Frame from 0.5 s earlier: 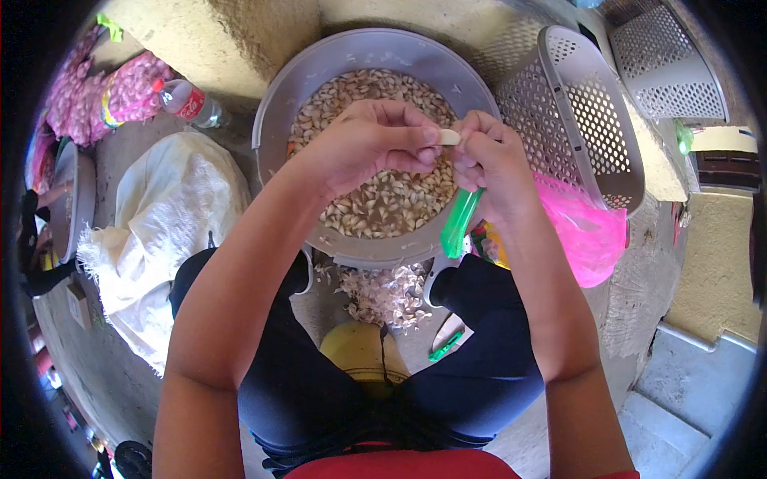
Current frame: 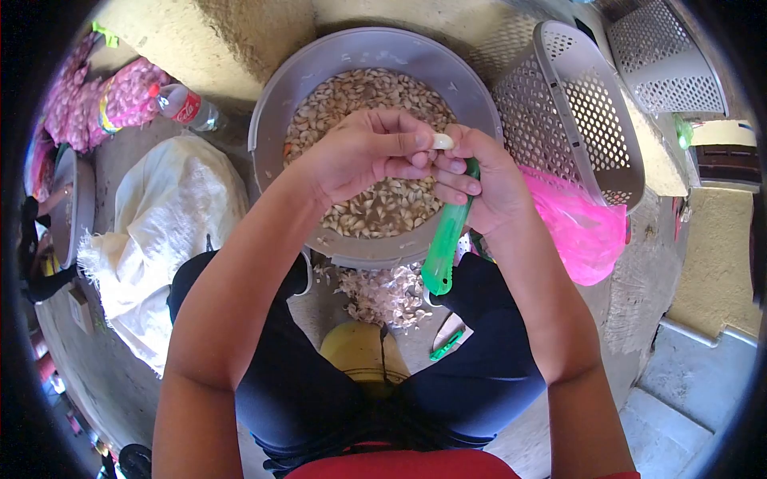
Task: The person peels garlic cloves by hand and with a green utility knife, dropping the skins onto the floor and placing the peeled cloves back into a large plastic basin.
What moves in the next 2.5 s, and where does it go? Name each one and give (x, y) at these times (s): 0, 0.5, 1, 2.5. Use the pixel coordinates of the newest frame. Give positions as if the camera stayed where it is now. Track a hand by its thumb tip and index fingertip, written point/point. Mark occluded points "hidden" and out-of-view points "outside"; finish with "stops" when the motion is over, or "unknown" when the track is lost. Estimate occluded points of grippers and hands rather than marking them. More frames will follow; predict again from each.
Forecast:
garlic clove: (442, 141) (432, 110) (434, 123) (459, 112)
green utility knife: (451, 230) (458, 207) (480, 209) (491, 198)
left hand: (421, 133)/(432, 137) (410, 108)/(426, 115) (426, 117)/(437, 119) (425, 120)/(423, 123)
right hand: (452, 142)/(457, 151) (455, 117)/(445, 120) (441, 127)/(448, 126) (472, 116)/(468, 104)

